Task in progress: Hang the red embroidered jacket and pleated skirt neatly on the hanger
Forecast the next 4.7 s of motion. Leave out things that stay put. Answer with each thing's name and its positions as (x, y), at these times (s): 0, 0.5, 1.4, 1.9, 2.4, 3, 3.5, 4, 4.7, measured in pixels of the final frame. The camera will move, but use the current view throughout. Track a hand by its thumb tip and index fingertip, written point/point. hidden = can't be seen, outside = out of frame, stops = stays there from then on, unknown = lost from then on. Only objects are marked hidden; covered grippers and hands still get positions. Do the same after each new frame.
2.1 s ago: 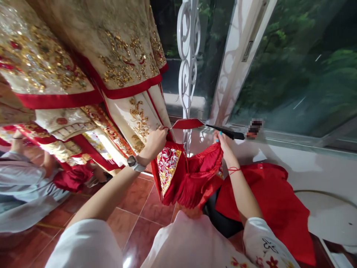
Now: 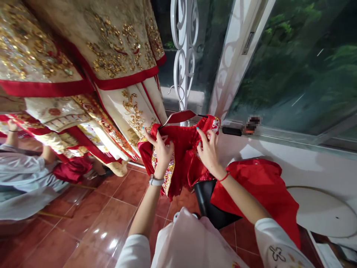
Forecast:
left hand: (168, 142)/(159, 125) (153, 151)/(151, 140) (151, 129)/(148, 134) (152, 130)/(148, 130) unknown
right hand: (201, 144)/(196, 130) (171, 150)/(171, 148) (197, 187)/(191, 187) (194, 192)/(190, 194) (182, 184)/(179, 181) (179, 180)/(178, 181) (187, 181)/(183, 180) (185, 179)/(181, 176) (184, 177)/(181, 179)

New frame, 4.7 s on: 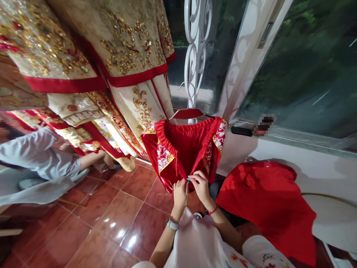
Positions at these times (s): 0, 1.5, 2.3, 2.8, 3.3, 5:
red embroidered pleated skirt: (185, 153) (185, 157) (192, 151) (189, 151) (184, 152) (183, 162)
left hand: (186, 183)/(189, 182) (178, 171)/(180, 168) (155, 129)/(152, 129) (159, 129)/(156, 129) (193, 161)/(186, 151) (209, 185)/(208, 186)
right hand: (191, 175)/(187, 177) (206, 143)/(207, 139) (225, 115)/(221, 113) (221, 126)/(219, 120) (187, 147)/(191, 145) (188, 130)/(189, 136)

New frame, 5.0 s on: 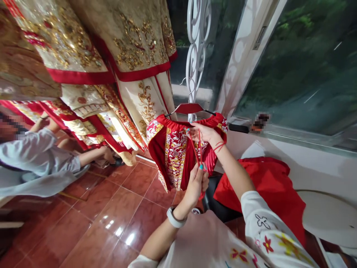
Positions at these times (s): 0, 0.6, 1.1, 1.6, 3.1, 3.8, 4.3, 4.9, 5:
left hand: (206, 166)/(206, 170) (164, 109)/(167, 110) (171, 112)/(178, 106) (193, 142)/(189, 139) (180, 145)/(185, 140) (195, 127)/(197, 132) (136, 118)/(138, 117) (156, 150)/(154, 152) (160, 153)/(157, 150)

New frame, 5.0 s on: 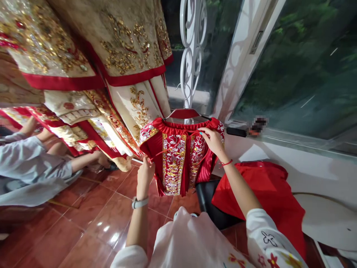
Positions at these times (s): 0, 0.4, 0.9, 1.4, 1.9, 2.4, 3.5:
left hand: (155, 160)/(152, 158) (189, 141)/(187, 144) (173, 139)/(173, 142) (180, 143)/(186, 137) (185, 139)/(189, 134) (185, 139)/(187, 140) (158, 132)/(155, 123)
right hand: (202, 134)/(197, 131) (203, 138)/(198, 135) (208, 134)/(205, 128) (206, 135)/(202, 133) (184, 138)/(183, 142) (188, 140)/(183, 142) (217, 130)/(217, 121)

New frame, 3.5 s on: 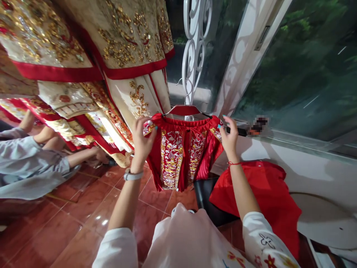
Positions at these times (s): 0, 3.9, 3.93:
red embroidered pleated skirt: (183, 151) (172, 144) (172, 144)
red embroidered jacket: (259, 195) (167, 197) (166, 196)
right hand: (218, 127)/(218, 119) (200, 192)/(203, 179) (197, 191)/(199, 176)

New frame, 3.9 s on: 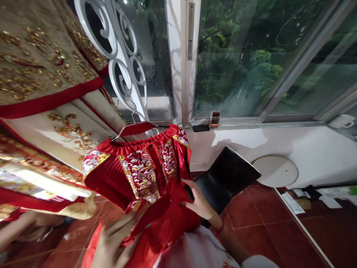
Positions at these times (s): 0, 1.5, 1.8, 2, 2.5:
red embroidered pleated skirt: (141, 167) (145, 165) (145, 169) (147, 171) (150, 177)
red embroidered jacket: (152, 227) outside (94, 257) (92, 251) (85, 228)
red hanger with metal hook: (137, 128) (137, 129) (140, 130) (141, 133) (135, 135)
right hand: (181, 204)/(179, 187) (170, 142)/(170, 128) (168, 134)/(163, 130) (170, 137)/(166, 135) (166, 144)/(164, 140)

